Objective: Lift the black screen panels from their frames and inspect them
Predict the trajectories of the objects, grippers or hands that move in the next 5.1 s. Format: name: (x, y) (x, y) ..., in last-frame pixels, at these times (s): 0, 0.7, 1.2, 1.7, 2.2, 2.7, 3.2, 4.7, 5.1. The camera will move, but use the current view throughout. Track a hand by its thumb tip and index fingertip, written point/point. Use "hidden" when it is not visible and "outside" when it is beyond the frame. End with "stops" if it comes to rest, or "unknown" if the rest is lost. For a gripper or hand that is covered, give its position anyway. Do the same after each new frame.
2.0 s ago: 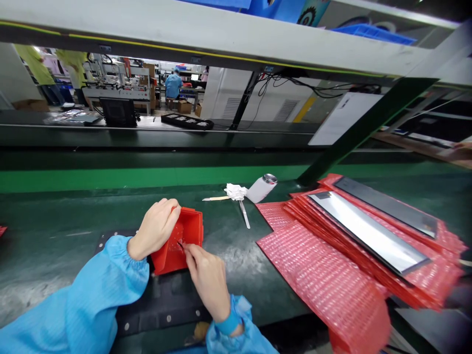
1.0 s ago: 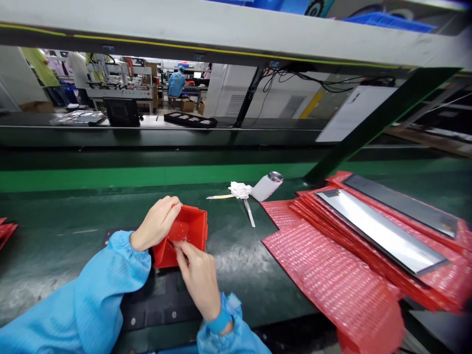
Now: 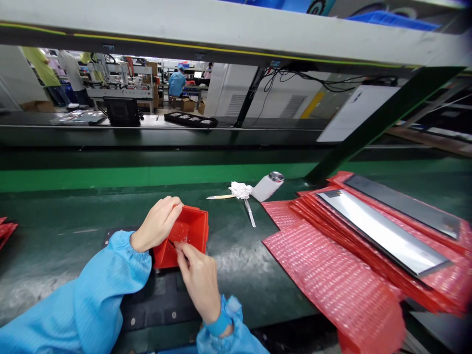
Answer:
black tweezers: (176, 246) (179, 241) (184, 231) (187, 231) (185, 241) (189, 241) (213, 259) (207, 226) (208, 231)
right hand: (184, 249)/(174, 243) (184, 249)/(175, 244) (191, 239)/(184, 232) (193, 239)/(186, 232) (194, 246)/(186, 240) (202, 247)/(194, 244) (219, 270)/(213, 264) (211, 234)/(207, 235) (213, 239)/(208, 239)

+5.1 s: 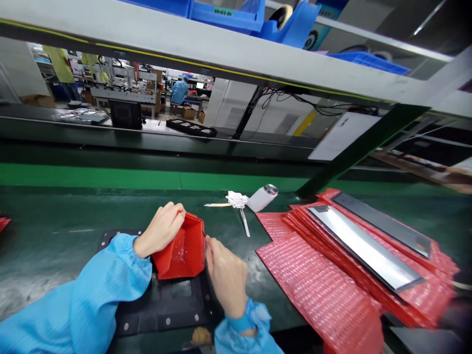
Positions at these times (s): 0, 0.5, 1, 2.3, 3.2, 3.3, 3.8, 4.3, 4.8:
red plastic bin: (181, 246) (182, 245) (181, 240) (181, 238) (176, 236) (181, 235) (190, 242) (190, 241) (185, 237)
black tweezers: (206, 237) (206, 226) (207, 225) (190, 216) (174, 212) (186, 214) (209, 222) (206, 221) (205, 222)
left hand: (183, 213)/(184, 221) (180, 209)/(182, 218) (175, 202)/(178, 212) (174, 204)/(176, 215) (169, 200)/(174, 212) (169, 200)/(174, 212) (177, 210)/(179, 217) (177, 210)/(182, 215) (168, 198)/(178, 213)
right hand: (210, 245)/(206, 245) (209, 230)/(204, 229) (210, 229)/(205, 227) (197, 219)/(192, 220) (181, 216)/(179, 216) (189, 216)/(187, 217) (213, 223)/(208, 225) (210, 223)/(204, 223) (208, 222)/(203, 221)

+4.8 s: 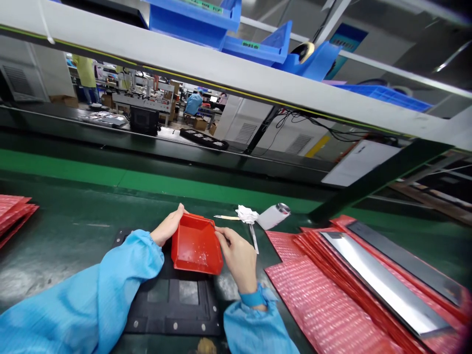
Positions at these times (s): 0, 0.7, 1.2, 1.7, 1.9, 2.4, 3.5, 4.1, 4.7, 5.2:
red plastic bin: (197, 244) (192, 243) (189, 246) (189, 246) (189, 247) (193, 257) (198, 263) (199, 260) (198, 250) (195, 225)
black tweezers: (218, 231) (183, 245) (178, 236) (183, 226) (198, 232) (228, 250) (225, 251) (222, 242) (231, 238) (220, 234)
left hand: (184, 203)/(191, 219) (174, 198)/(188, 220) (167, 200)/(184, 222) (172, 201)/(183, 222) (175, 202)/(183, 221) (197, 221)/(193, 229) (197, 222)/(193, 233) (195, 221)/(193, 231) (189, 212)/(187, 225) (184, 200)/(181, 207)
right hand: (221, 232)/(215, 231) (187, 246)/(182, 248) (183, 239)/(178, 238) (188, 227)/(184, 227) (202, 234)/(197, 234) (230, 247)/(226, 245) (232, 259)/(228, 262) (230, 252)/(226, 256) (232, 239)/(229, 236) (220, 234)/(218, 234)

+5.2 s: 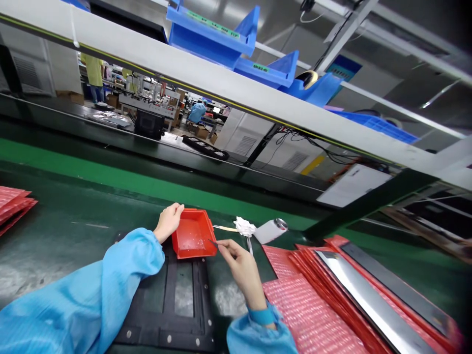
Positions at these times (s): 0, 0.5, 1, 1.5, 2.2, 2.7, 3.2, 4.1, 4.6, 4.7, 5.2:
black tweezers: (220, 244) (219, 245) (214, 245) (210, 241) outside outside outside (259, 244) (246, 221) (247, 217) (250, 202)
white wiping cloth: (240, 225) (240, 225) (240, 225) (240, 225) (240, 225) (240, 225) (240, 225) (240, 225) (241, 224) (241, 223) (229, 208)
left hand: (185, 206)/(181, 213) (185, 202)/(182, 206) (182, 202)/(180, 202) (180, 202)/(179, 200) (176, 198)/(177, 200) (173, 197)/(176, 199) (174, 198)/(175, 200) (173, 198)/(176, 201) (173, 200)/(176, 202) (173, 200)/(177, 202) (177, 203)/(179, 205)
right hand: (220, 244)/(217, 244) (221, 248)/(217, 246) (215, 246)/(213, 243) (212, 245)/(210, 241) outside outside outside (261, 245)/(254, 244) (242, 216)/(247, 216) (243, 213)/(247, 214) (238, 202)/(238, 205)

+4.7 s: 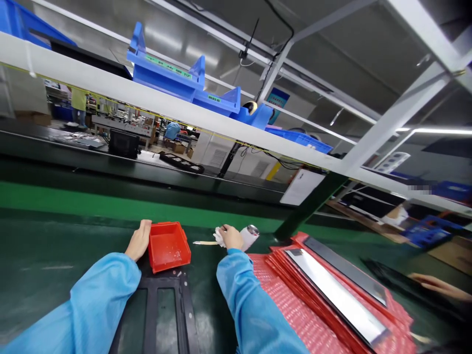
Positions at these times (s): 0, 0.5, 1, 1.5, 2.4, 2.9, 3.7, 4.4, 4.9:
black tweezers: (223, 229) (222, 214) (191, 225) (192, 232) (197, 245) (214, 261) (213, 261) (223, 280) hidden
white wiping cloth: (219, 236) (205, 223) (177, 234) (171, 234) (182, 236) (192, 250) (197, 254) (207, 265) (273, 270)
left hand: (150, 222)/(154, 223) (154, 224)/(157, 227) (175, 236)/(173, 232) (169, 228)/(169, 230) (169, 236)/(171, 236) (191, 239)/(186, 245) (189, 256)/(186, 259) (210, 267)/(206, 266) (254, 266)/(242, 257)
right hand: (220, 225)/(223, 225) (211, 216)/(212, 219) (180, 225)/(183, 230) (190, 228)/(190, 234) (192, 243)/(192, 247) (203, 255)/(203, 263) (207, 257)/(203, 256) (219, 269)/(214, 270) (277, 270)/(273, 271)

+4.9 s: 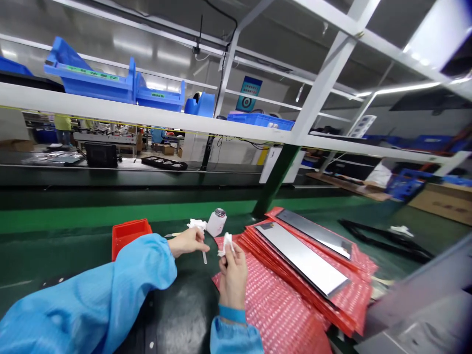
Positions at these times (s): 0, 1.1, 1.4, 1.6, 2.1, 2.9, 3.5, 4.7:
black tweezers: hidden hidden hidden hidden hidden hidden (176, 229) (165, 249)
white wiping cloth: (226, 245) (197, 225) (154, 215) (145, 218) (147, 223) (143, 205) (167, 214) (156, 243)
white solvent bottle with metal cap: (216, 222) (180, 203) (143, 205) (137, 207) (126, 202) (123, 206) (139, 214) (191, 240)
left hand: (212, 245)/(205, 239) (180, 214)/(175, 203) (139, 214)/(138, 204) (129, 210)/(134, 207) (137, 212)/(148, 217) (125, 213)/(121, 204) (143, 213)/(134, 210) (121, 241)/(112, 223)
right hand: (226, 243)/(228, 245) (195, 226)/(197, 225) (154, 212)/(155, 217) (147, 213)/(145, 216) (149, 213)/(145, 216) (146, 203)/(144, 206) (168, 213)/(172, 218) (161, 246)/(160, 245)

